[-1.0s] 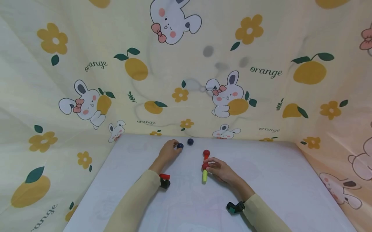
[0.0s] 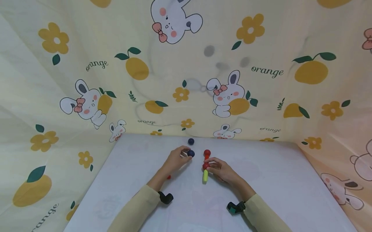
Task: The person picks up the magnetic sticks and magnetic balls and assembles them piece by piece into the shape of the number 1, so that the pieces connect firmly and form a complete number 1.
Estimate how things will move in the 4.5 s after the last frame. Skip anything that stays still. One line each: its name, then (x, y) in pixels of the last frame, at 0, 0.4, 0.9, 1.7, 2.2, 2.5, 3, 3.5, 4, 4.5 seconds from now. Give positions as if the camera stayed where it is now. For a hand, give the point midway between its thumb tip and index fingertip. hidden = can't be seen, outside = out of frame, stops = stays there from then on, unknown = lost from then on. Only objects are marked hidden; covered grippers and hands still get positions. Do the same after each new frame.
dark blue magnetic ball: (191, 153) (193, 161) (196, 171) (198, 184) (201, 186) (202, 186) stops
left hand: (195, 154) (198, 161) (200, 172) (202, 185) (205, 187) (206, 187) stops

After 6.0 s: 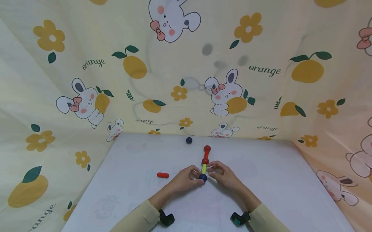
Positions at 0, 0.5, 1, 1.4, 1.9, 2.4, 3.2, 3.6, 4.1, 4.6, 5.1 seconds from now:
red magnetic stick: (163, 175) (163, 175) (163, 175) (163, 175) (163, 175) (163, 175) (163, 175) (163, 174) (166, 175) (174, 175) (182, 177)
left hand: (206, 178) (207, 176) (207, 176) (207, 176) (199, 175) (185, 173) (170, 174) (167, 176) (170, 177) (179, 177) (186, 179)
right hand: (212, 169) (210, 173) (210, 174) (209, 176) (209, 176) (209, 173) (209, 170) stops

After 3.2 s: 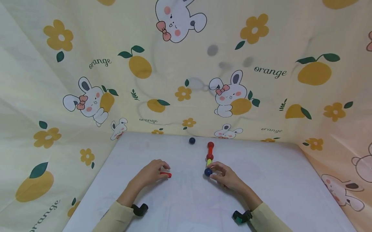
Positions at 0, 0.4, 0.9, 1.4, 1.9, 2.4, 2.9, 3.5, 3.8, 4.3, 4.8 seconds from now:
red magnetic stick: (166, 175) (166, 174) (168, 175) (177, 175) (184, 177) (192, 181) (198, 183) (202, 182) (204, 182) (206, 182) (207, 182)
left hand: (172, 174) (170, 175) (173, 176) (181, 177) (189, 179) (196, 181) (202, 183) (206, 182) (208, 182) stops

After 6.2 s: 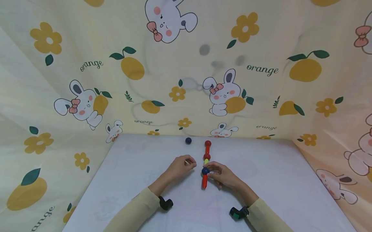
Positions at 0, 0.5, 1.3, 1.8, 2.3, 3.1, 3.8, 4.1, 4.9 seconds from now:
dark blue magnetic ball: (188, 140) (188, 140) (188, 140) (189, 141) (188, 142) (186, 146) (191, 152) (193, 157) (195, 168)
left hand: (199, 165) (194, 151) (191, 141) (192, 141) (191, 142) (190, 145) (195, 153) (198, 157) (200, 168)

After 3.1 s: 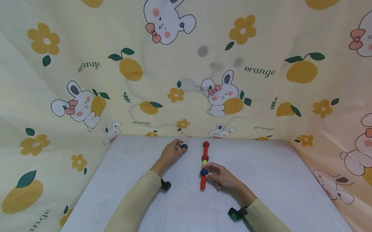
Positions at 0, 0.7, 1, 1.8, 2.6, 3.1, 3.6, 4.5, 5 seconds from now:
dark blue magnetic ball: (184, 147) (189, 153) (192, 158) (193, 169) (194, 181) (195, 187) (197, 192) (200, 194) (201, 193)
left hand: (188, 146) (194, 154) (196, 158) (198, 169) (198, 181) (199, 187) (201, 193) (203, 194) (204, 193)

